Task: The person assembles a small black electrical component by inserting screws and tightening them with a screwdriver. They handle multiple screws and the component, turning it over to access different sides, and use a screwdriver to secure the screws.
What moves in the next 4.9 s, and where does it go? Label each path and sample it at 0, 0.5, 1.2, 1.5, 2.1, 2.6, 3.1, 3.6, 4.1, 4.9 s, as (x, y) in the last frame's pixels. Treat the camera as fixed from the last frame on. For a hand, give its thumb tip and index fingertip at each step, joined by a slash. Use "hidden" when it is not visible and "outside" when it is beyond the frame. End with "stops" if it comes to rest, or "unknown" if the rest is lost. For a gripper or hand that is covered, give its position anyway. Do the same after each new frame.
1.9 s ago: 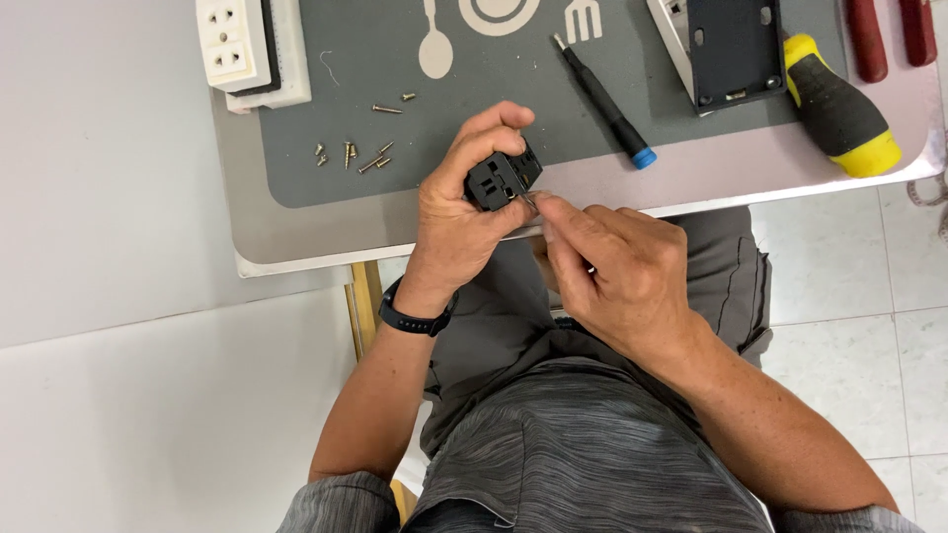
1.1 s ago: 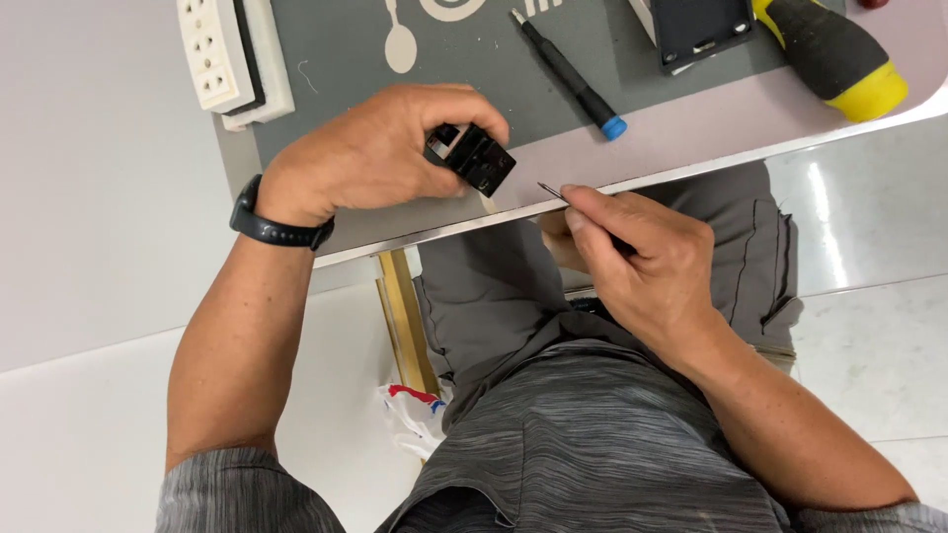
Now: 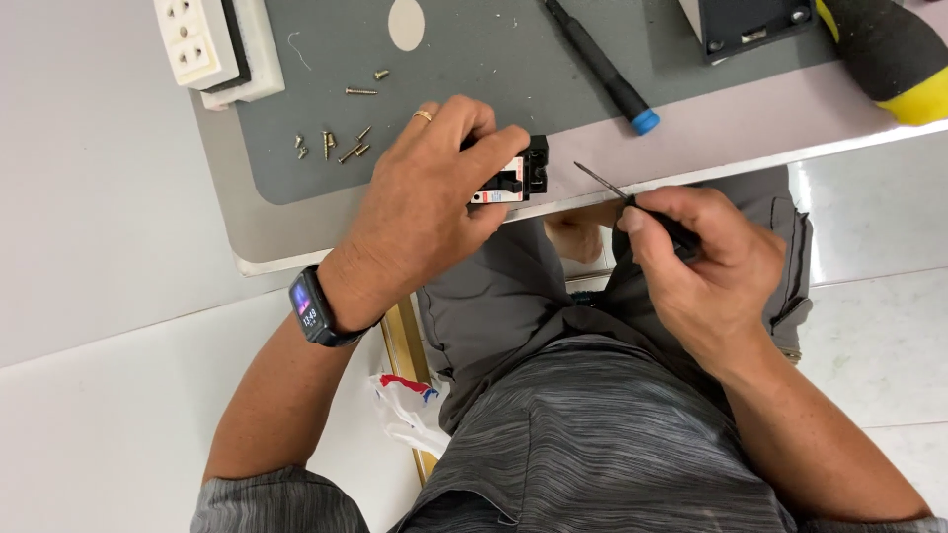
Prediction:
black circuit breaker with white label: (507, 169) (489, 162) (488, 131) (471, 123) stops
small thin black screwdriver: (646, 212) (614, 207) (645, 221) (624, 242) (534, 146) (415, 20) stops
black screwdriver with blue cap: (601, 65) (601, 65) (601, 65) (601, 65) (601, 65) (601, 65) (640, 58) (571, 204) (599, 191) (614, 152)
short brass screw: (381, 74) (381, 74) (381, 74) (381, 74) hidden hidden hidden (442, 150) (456, 145) (476, 98)
left hand: (481, 194)/(510, 155) (500, 191)/(501, 118) (496, 163)/(479, 91) (429, 185)/(400, 142) (374, 97)/(384, 111) (287, 78)/(273, 45) (371, 144)/(366, 130) (433, 147)/(436, 139) (449, 135)/(452, 121) (449, 101)/(459, 70)
right hand: (633, 207)/(643, 204) (630, 200)/(627, 198) (683, 220)/(690, 203) (716, 224)/(683, 223) (547, 62)/(535, 65) (882, 87)/(933, 56) (675, 120)/(672, 91) (621, 252)/(630, 223) (665, 230)/(656, 203) (655, 174)/(650, 155)

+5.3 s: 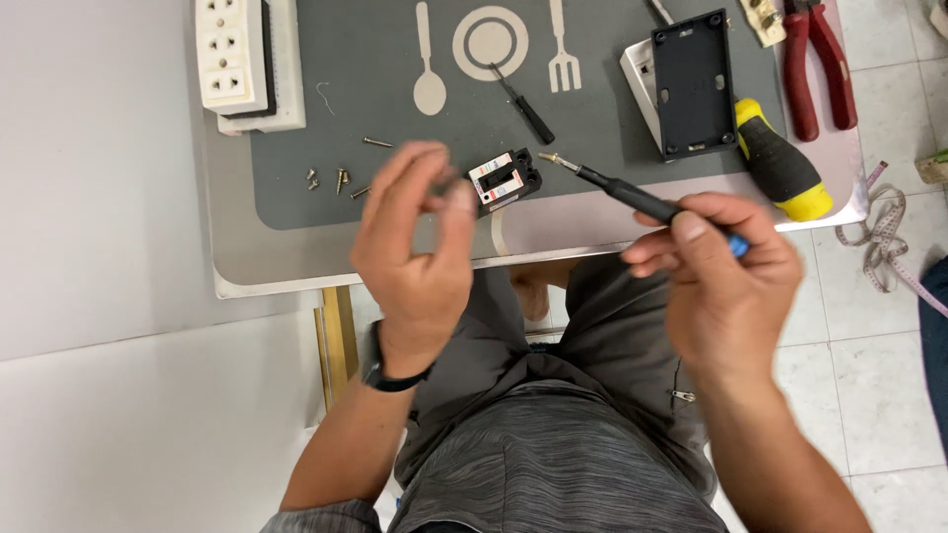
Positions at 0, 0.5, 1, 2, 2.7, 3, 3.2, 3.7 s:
black screwdriver with blue cap: (649, 204) (657, 202) (627, 210) hidden hidden hidden hidden hidden
short brass screw: (547, 157) (552, 186) (538, 185) hidden hidden hidden hidden hidden
left hand: (452, 187)/(449, 162) (484, 205)/(476, 163) (472, 199)/(477, 167) (481, 209)/(463, 155) (477, 211)/(465, 161) (477, 209)/(469, 163) (470, 200)/(477, 151) (516, 213)/(522, 173)
right hand: (677, 223)/(684, 205) (678, 200)/(680, 196) (637, 215)/(642, 207) (509, 136)/(577, 109) (527, 133)/(580, 132) (519, 144)/(590, 142) (484, 134)/(575, 86) (575, 128)/(570, 136)

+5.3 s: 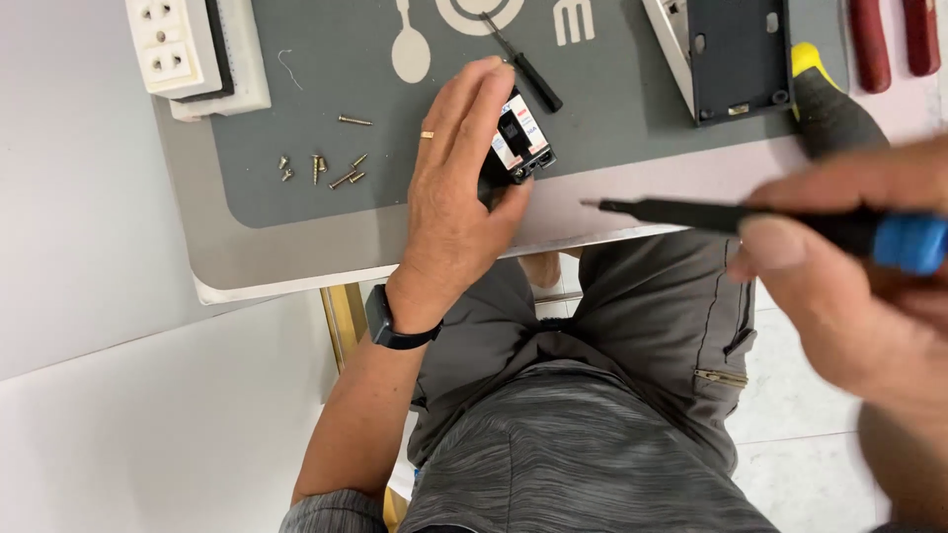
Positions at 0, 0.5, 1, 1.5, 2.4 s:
black circuit breaker with white label: (514, 138) (478, 127) (535, 169) (552, 175) (561, 190)
black screwdriver with blue cap: (763, 225) (727, 176) (573, 127) (589, 137) (609, 147)
left hand: (505, 174)/(507, 75) (463, 142)/(472, 82) (519, 149)/(520, 108) (533, 144)/(533, 112) (547, 148)/(551, 183)
right hand: (754, 227)/(767, 205) (740, 225)/(744, 209) (547, 207)/(582, 190) (560, 208)/(597, 188) (573, 215)/(619, 198)

